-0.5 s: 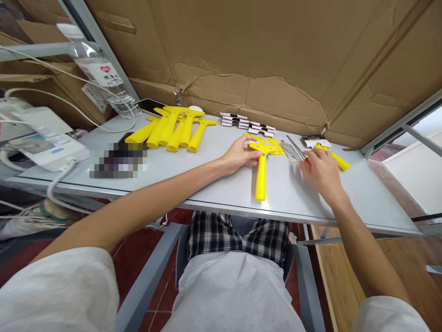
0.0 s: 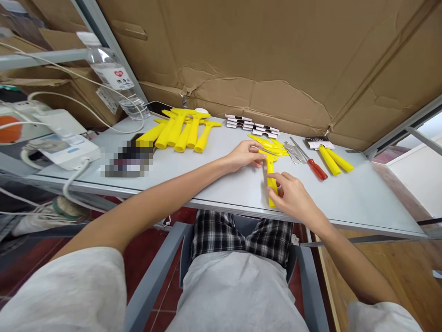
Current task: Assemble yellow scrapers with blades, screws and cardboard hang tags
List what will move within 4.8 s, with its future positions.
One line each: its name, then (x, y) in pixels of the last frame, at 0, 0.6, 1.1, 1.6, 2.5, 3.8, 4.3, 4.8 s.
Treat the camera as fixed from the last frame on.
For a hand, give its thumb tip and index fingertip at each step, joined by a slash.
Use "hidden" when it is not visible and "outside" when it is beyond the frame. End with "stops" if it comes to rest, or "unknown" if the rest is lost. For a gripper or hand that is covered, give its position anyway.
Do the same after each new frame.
left hand: (266, 156)/(263, 150) (257, 158)/(255, 150) (248, 173)/(246, 158) (245, 173)/(245, 160) (245, 173)/(245, 160) (251, 157)/(252, 155) unknown
right hand: (270, 188)/(265, 177) (269, 175)/(271, 170) (279, 178)/(281, 164) (280, 179)/(281, 165) (281, 179)/(281, 165) (284, 162)/(283, 164) (276, 131)/(276, 127) (279, 127)/(276, 124)

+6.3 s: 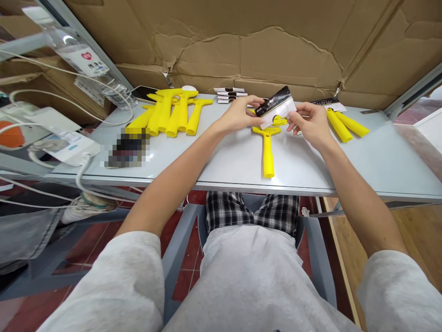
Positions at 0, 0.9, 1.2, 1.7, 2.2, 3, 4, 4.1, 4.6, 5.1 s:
yellow scraper: (267, 149) (267, 149) (267, 149) (267, 149) (267, 149) (267, 149) (267, 150) (268, 152) (274, 150) (276, 144)
black and white cardboard hang tag: (276, 107) (266, 119) (269, 119) (274, 122) (279, 125) (294, 133) (287, 174) (286, 176) (282, 176) (286, 167)
left hand: (263, 125)/(267, 101) (269, 133)/(273, 106) (257, 129)/(264, 104) (263, 125)/(261, 117) (262, 127)/(270, 113) (259, 129)/(267, 123) (267, 137)/(280, 139) (268, 137)/(277, 138) (268, 137)/(273, 137) (266, 132)/(270, 132)
right hand: (283, 110)/(286, 113) (276, 128)/(274, 116) (280, 127)/(282, 115) (288, 111)/(283, 109) (276, 123)/(282, 104) (293, 137)/(304, 134) (294, 166)/(313, 184) (296, 167)/(314, 186) (295, 170)/(309, 190) (300, 161)/(312, 181)

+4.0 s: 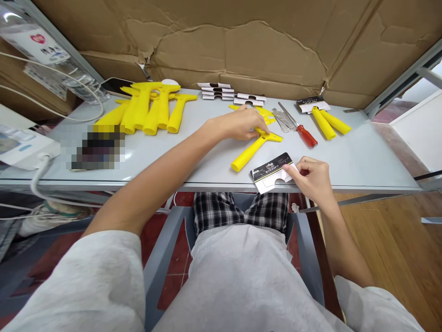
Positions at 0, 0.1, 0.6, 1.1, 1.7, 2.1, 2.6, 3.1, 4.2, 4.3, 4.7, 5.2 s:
yellow scraper: (253, 148) (255, 151) (262, 148) (265, 142) (263, 142) (262, 147) (264, 153) (261, 149) (265, 163) stops
black and white cardboard hang tag: (274, 172) (273, 174) (270, 174) (274, 166) (273, 160) (269, 167) (261, 180) (263, 169) (269, 148) (268, 147) (264, 143) (262, 136)
left hand: (255, 135)/(268, 136) (256, 135)/(266, 136) (256, 135)/(261, 135) (254, 130)/(258, 130) (253, 127)/(255, 127) (254, 131)/(255, 130) (256, 140)/(256, 136) (251, 137)/(252, 132) (257, 158)/(273, 161) (258, 158)/(271, 160) (252, 145)/(264, 148) (250, 142)/(261, 132)
right hand: (281, 164)/(300, 181) (283, 165)/(301, 183) (281, 168)/(296, 188) (286, 159)/(298, 179) (280, 162)/(292, 172) (277, 172)/(290, 150) (276, 180)/(272, 171) (282, 170)/(275, 170) (253, 183)/(258, 170) (256, 184)/(258, 172) (255, 193)/(258, 179) (267, 172)/(265, 156)

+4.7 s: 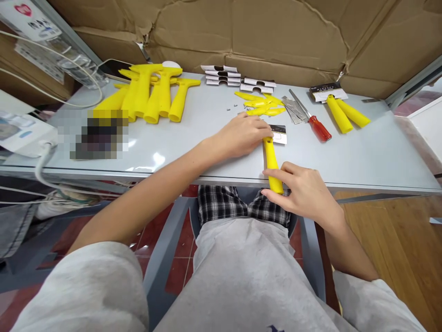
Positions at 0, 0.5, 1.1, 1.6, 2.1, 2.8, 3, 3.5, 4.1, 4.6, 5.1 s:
yellow scraper: (271, 157) (271, 155) (271, 153) (267, 153) (267, 142) (267, 142) (267, 142) (267, 142) (267, 142) (280, 151) (348, 120)
black and white cardboard hang tag: (271, 135) (270, 127) (266, 125) (265, 126) (267, 119) (267, 119) (267, 119) (267, 119) (267, 118) (267, 128) (331, 95)
left hand: (259, 137)/(272, 141) (258, 134)/(269, 123) (243, 146)/(242, 131) (243, 146)/(243, 131) (244, 147)/(241, 133) (243, 148)/(239, 131) (243, 148)/(239, 131) (246, 149)/(248, 134) stops
right hand: (262, 189)/(264, 174) (275, 168)/(273, 149) (283, 149)/(285, 132) (266, 147)/(257, 134) (285, 139)/(285, 123) (285, 147)/(288, 132) (284, 146)/(287, 132) (285, 147)/(288, 133) (270, 127)/(278, 126) (278, 142)/(273, 134) (339, 111)/(336, 102)

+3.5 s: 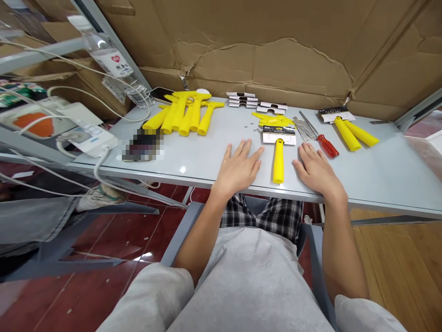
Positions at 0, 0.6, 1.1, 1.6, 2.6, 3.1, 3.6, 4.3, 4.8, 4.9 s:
yellow scraper: (279, 155) (278, 156) (290, 164) (354, 139) (359, 135) stops
black and white cardboard hang tag: (279, 136) (278, 135) (279, 143) (338, 117) (352, 113) stops
left hand: (259, 161)/(261, 148) (258, 160)/(260, 148) (257, 160)/(259, 148) (255, 160)/(258, 149) (255, 161)/(258, 149) (256, 160)/(260, 149) (258, 161)/(259, 149) (198, 113)/(194, 113) (176, 70)/(173, 71) (188, 82)/(183, 84)
right hand: (295, 161)/(297, 148) (282, 142)/(289, 142) (288, 155)/(284, 149) (346, 131)/(343, 123) (301, 153)/(299, 151) (282, 142)/(281, 145) (278, 166)/(282, 151) stops

